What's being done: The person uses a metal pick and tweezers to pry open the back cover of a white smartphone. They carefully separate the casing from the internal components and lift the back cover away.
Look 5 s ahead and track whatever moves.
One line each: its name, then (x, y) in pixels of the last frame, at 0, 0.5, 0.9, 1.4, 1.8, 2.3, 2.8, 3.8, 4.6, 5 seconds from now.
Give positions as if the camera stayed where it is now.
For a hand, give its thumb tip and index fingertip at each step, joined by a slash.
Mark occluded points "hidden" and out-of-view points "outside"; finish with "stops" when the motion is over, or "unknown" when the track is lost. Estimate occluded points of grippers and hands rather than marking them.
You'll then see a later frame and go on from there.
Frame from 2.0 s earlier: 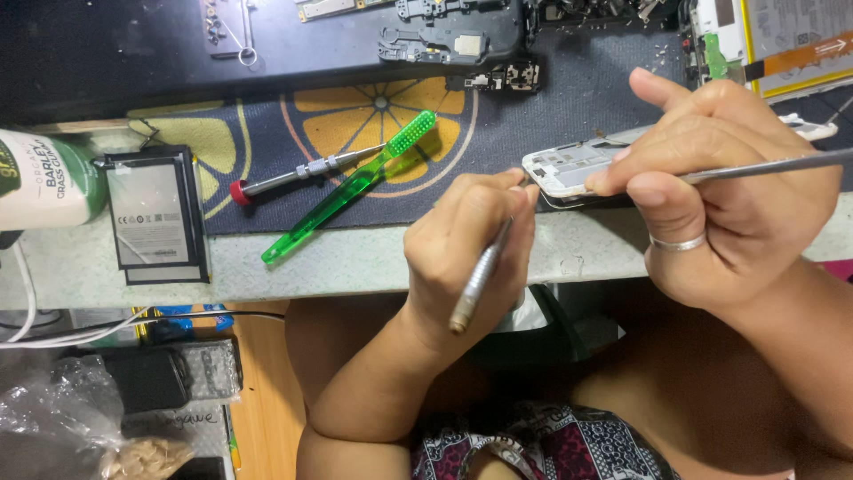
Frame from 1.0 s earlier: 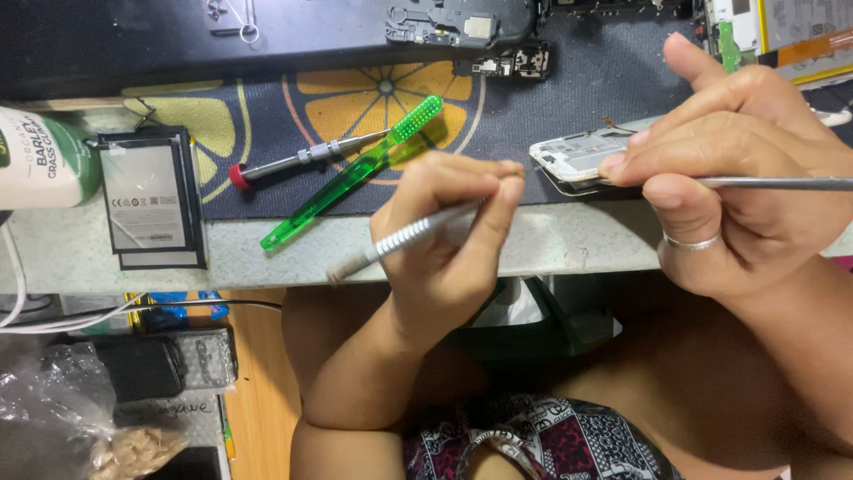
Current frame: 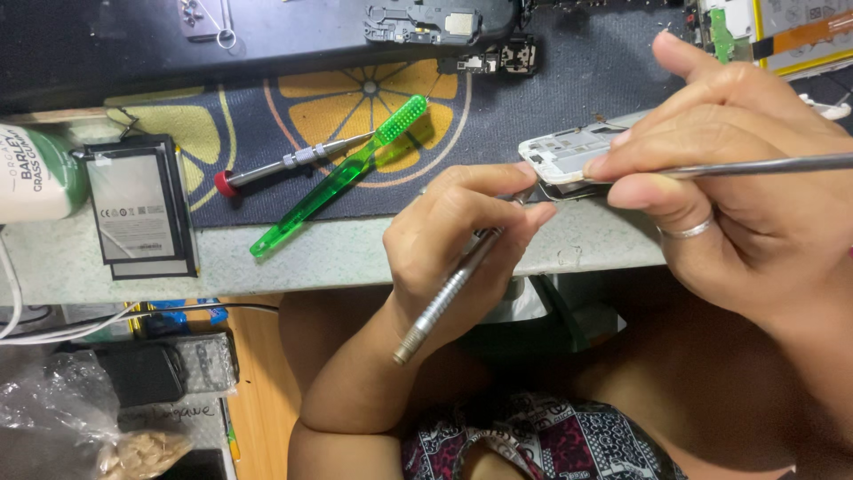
white smartphone frame: (608, 145) (602, 146) (592, 143) (583, 145) (582, 145) (657, 126) (680, 124) (680, 121) (666, 123) (670, 120)
black-edged phone display panel: hidden hidden (631, 185) (623, 182) (623, 180) (660, 157) (678, 166) (671, 163) (663, 164) (663, 164)
metal pick with ribbed handle: (453, 284) (477, 303) (485, 306) (494, 306) (496, 309) (494, 298) (508, 302) (509, 296) (510, 300) (509, 306)
metal tweezers: (726, 168) (729, 130) (729, 103) (734, 88) (727, 83) outside outside outside (827, 134) (850, 169)
left hand: (550, 205)/(512, 207) (548, 200)/(551, 191) (550, 205)/(549, 198) (548, 198)/(556, 173) (548, 194)/(574, 176) (552, 183)/(560, 176) (563, 187)/(567, 181) (564, 187)/(570, 181) (550, 200)/(574, 178) (552, 200)/(570, 182)
right hand: (604, 188)/(611, 165) (605, 164)/(612, 146) (605, 140)/(621, 139) (604, 137)/(619, 137) (613, 138)/(621, 143) (779, 119)/(729, 110) (744, 179)/(758, 149) (722, 135)/(731, 112) (711, 130)/(708, 140) (794, 181)/(719, 153)

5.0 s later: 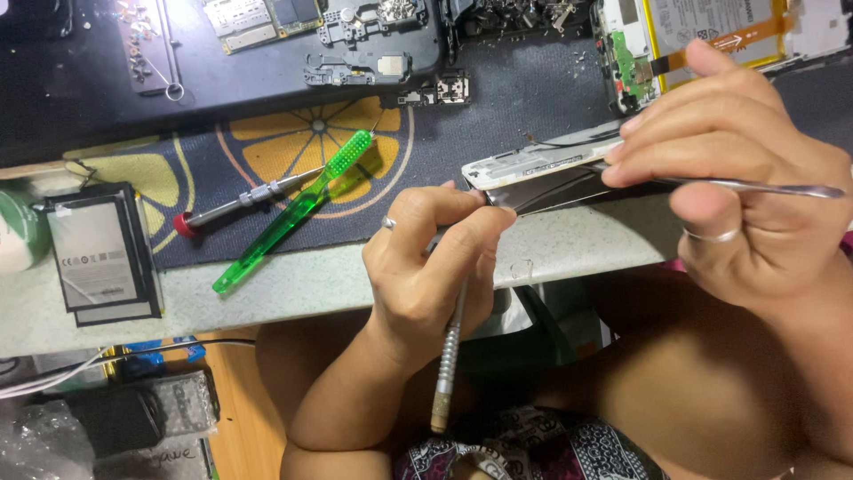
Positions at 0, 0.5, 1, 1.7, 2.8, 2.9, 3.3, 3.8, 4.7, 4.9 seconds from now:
white smartphone frame: (576, 147) (572, 150) (575, 145) (579, 145) (565, 150) (561, 153) (566, 169) (564, 171) (565, 174) (561, 163)
black-edged phone display panel: (576, 187) (573, 187) (579, 178) (584, 182) (576, 186) (573, 188) (574, 208) (574, 212) (566, 215) (564, 209)
metal pick with ribbed handle: (454, 328) (454, 329) (453, 334) (437, 349) (408, 345) (408, 345) (417, 366) (430, 363) (439, 357) (442, 352)
metal tweezers: (726, 184) (713, 167) (742, 130) (763, 134) (773, 121) (784, 125) (793, 172) (781, 221) (706, 218) (721, 162)
left hand: (490, 223)/(499, 208) (485, 223)/(494, 207) (488, 214)/(509, 196) (479, 210)/(503, 198) (464, 222)/(468, 211) (458, 226)/(465, 218) (456, 242)/(475, 223) (464, 264)/(477, 226) (477, 246)/(496, 215) (474, 259)/(495, 228)
right hand: (670, 200)/(627, 173) (642, 162)/(627, 175) (662, 124)/(648, 155) (696, 130)/(669, 125) (699, 106)/(692, 125) (710, 107)/(700, 132) (712, 145)/(704, 150) (710, 200)/(710, 177) (616, 191)/(624, 181) (637, 147)/(638, 151)

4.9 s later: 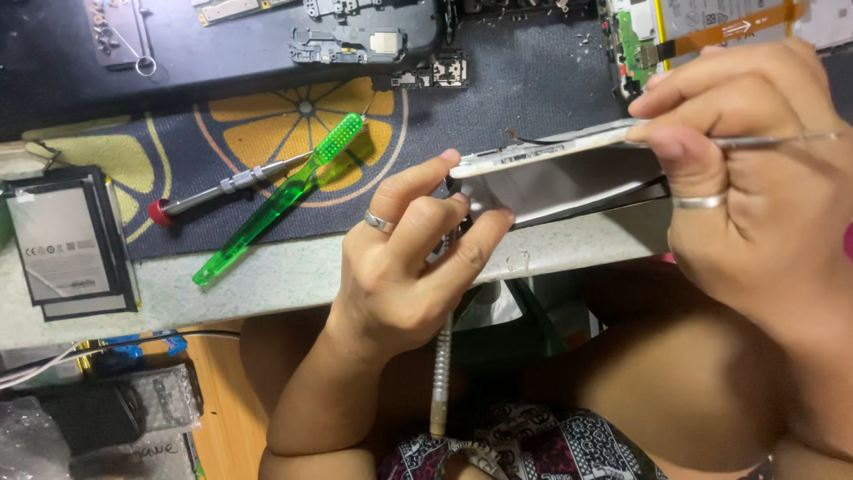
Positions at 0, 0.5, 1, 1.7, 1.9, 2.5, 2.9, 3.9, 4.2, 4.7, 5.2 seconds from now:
white smartphone frame: (570, 143) (575, 126) (584, 147) (577, 153) (577, 150) (573, 193) (565, 193) (565, 184) (565, 193) (577, 176) (570, 180)
black-edged phone display panel: (573, 192) (580, 185) (591, 184) (593, 189) (590, 191) hidden hidden hidden hidden hidden hidden
metal pick with ribbed handle: (444, 341) (446, 350) (448, 344) (450, 345) (448, 345) (447, 361) (452, 360) (468, 355) stops
metal tweezers: (740, 141) (777, 79) (813, 146) (828, 153) (835, 156) hidden hidden (604, 149) (546, 170) (825, 103) (779, 118)
left hand: (477, 244)/(501, 212) (480, 238)/(511, 207) (487, 229)/(510, 204) (475, 223)/(507, 192) (478, 227)/(503, 203) (465, 255)/(488, 238) (464, 262)/(487, 241) (481, 254)/(492, 236) (486, 248)/(493, 240) (482, 238)/(476, 247) (482, 235)/(467, 251)
right hand: (652, 126)/(650, 131) (688, 87)/(649, 101) (749, 132)/(745, 126) (770, 138)/(745, 125) (793, 152)/(765, 150) (771, 200)/(756, 178) (713, 241)/(680, 181) (575, 153)/(589, 137) (541, 163)/(550, 155) (785, 68)/(766, 88) (693, 114)/(693, 100)

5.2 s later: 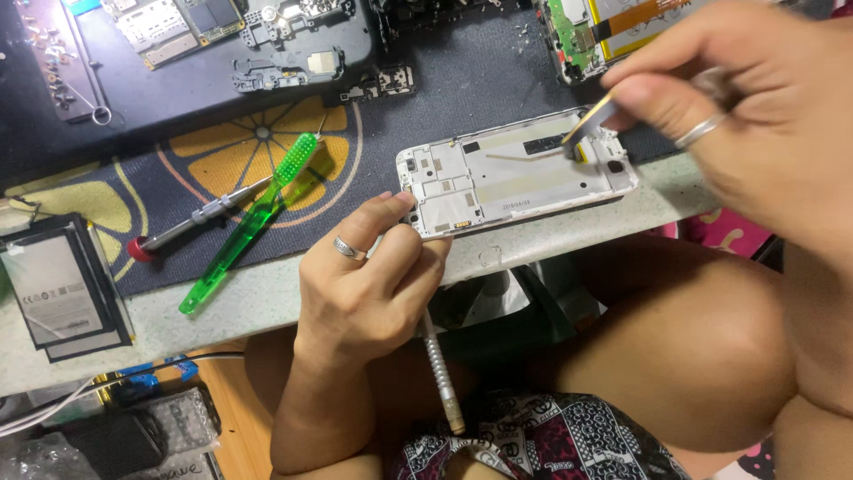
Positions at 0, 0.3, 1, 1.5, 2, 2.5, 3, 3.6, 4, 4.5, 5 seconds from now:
metal tweezers: (713, 83) (666, 107) hidden hidden (594, 160) (635, 147) (639, 151) (685, 88) (698, 95) (745, 86) (622, 146)
left hand: (438, 234)/(424, 252) (440, 232)/(426, 252) (436, 235)/(430, 248) (439, 234)/(430, 248) (432, 246)/(440, 233) (432, 246)/(439, 230) (431, 243)/(437, 234) (432, 246)/(440, 224) stops
right hand: (628, 89)/(628, 75) (592, 134)/(606, 104) (632, 153)/(570, 135) (616, 160)/(570, 148) (596, 160)/(558, 105) (602, 141)/(645, 40) (600, 154)/(654, 57) (607, 152)/(651, 50) (616, 146)/(686, 43) (609, 105)/(647, 46) (612, 143)/(589, 121)

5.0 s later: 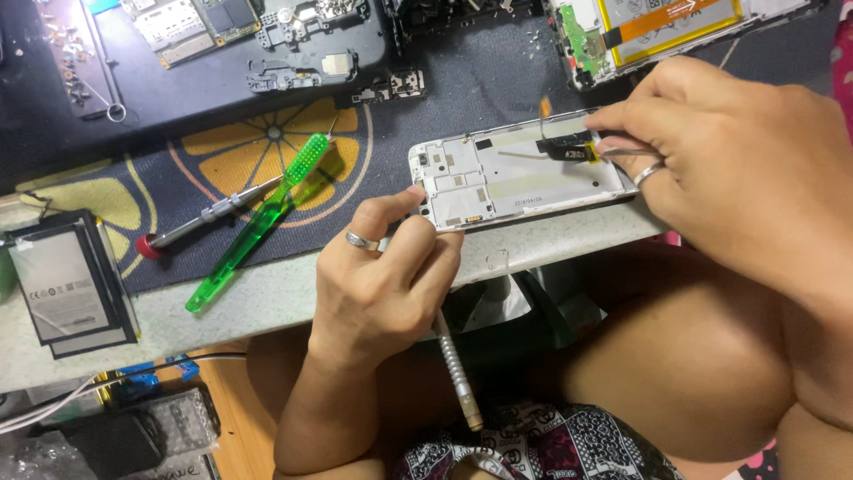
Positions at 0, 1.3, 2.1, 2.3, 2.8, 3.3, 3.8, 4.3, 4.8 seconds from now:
white smartphone frame: (528, 168) (532, 168) (531, 168) (533, 169) (526, 169) (525, 122) (524, 120) (524, 110) (524, 110)
black-edged phone display panel: hidden hidden hidden hidden (526, 206) (528, 186) stops
metal pick with ribbed handle: (450, 351) (455, 351) (453, 350) (453, 351) (412, 362) stops
metal tweezers: (633, 152) (709, 126) (701, 92) (693, 123) (696, 180) (716, 100) (678, 124) (685, 123) (679, 114)
left hand: (443, 241)/(452, 228) (450, 236)/(454, 230) (445, 241)/(453, 227) (444, 242)/(457, 222) (423, 227)/(444, 211) (432, 244)/(454, 215) (426, 238)/(452, 214) (426, 227)/(453, 205) (425, 219)/(447, 205)
right hand: (623, 149)/(601, 127) (656, 161)/(660, 151) (619, 144)/(641, 109) (639, 137)/(636, 122) (620, 182)/(604, 152) (631, 102)/(645, 81) (592, 136)/(637, 99) (635, 167)/(597, 107) (605, 152)/(614, 113)

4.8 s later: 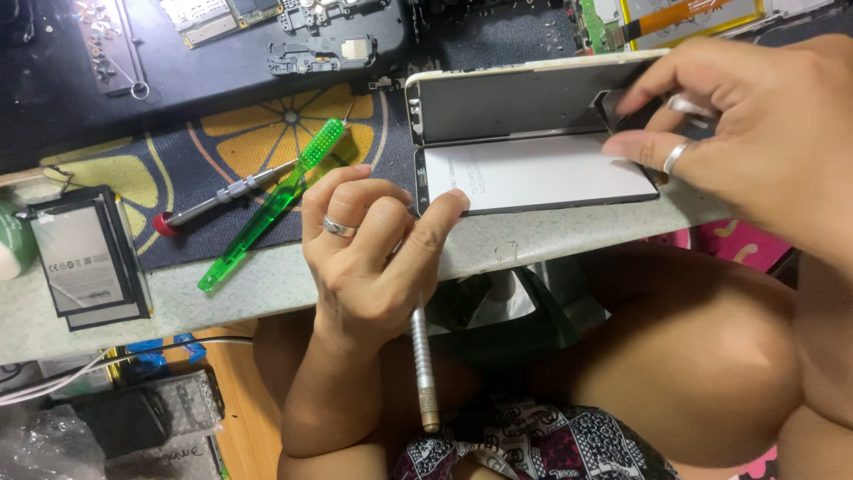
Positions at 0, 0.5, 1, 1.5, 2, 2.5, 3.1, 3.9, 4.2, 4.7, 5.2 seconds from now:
white smartphone frame: (536, 101) (536, 99) (535, 121) (545, 118) (548, 129) (521, 145) (393, 88) (465, 104) (483, 65) (528, 37) (553, 12)
black-edged phone display panel: (536, 173) (537, 174) (523, 182) (498, 187) (489, 192) (485, 218) (448, 173) (512, 164) (525, 124) (565, 67) (584, 50)
metal pick with ribbed handle: (421, 341) (421, 337) (412, 341) (297, 384) (254, 313) (298, 263) (294, 261) (333, 223) (151, 150) (231, 146) outside
metal tweezers: (690, 107) (669, 141) (596, 196) (554, 219) (547, 232) (558, 258) (565, 185) (603, 150) (655, 100) hidden hidden
left hand: (435, 205)/(458, 190) (434, 205)/(456, 190) (444, 205)/(444, 191) (410, 233)/(378, 194) (313, 181)/(319, 169) (382, 209)/(352, 173) (384, 201)/(357, 192) (426, 198)/(398, 169) (225, 193)/(192, 148) (228, 172)/(217, 137) (52, 349)/outside
right hand: (615, 144)/(625, 106) (630, 181)/(619, 157) (567, 219)/(566, 164) (568, 212)/(520, 158) (571, 210)/(511, 168) (562, 220)/(477, 169) (472, 205)/(466, 160) (480, 188)/(502, 156) (518, 157)/(537, 99) (546, 115)/(549, 100) (547, 95)/(554, 79)

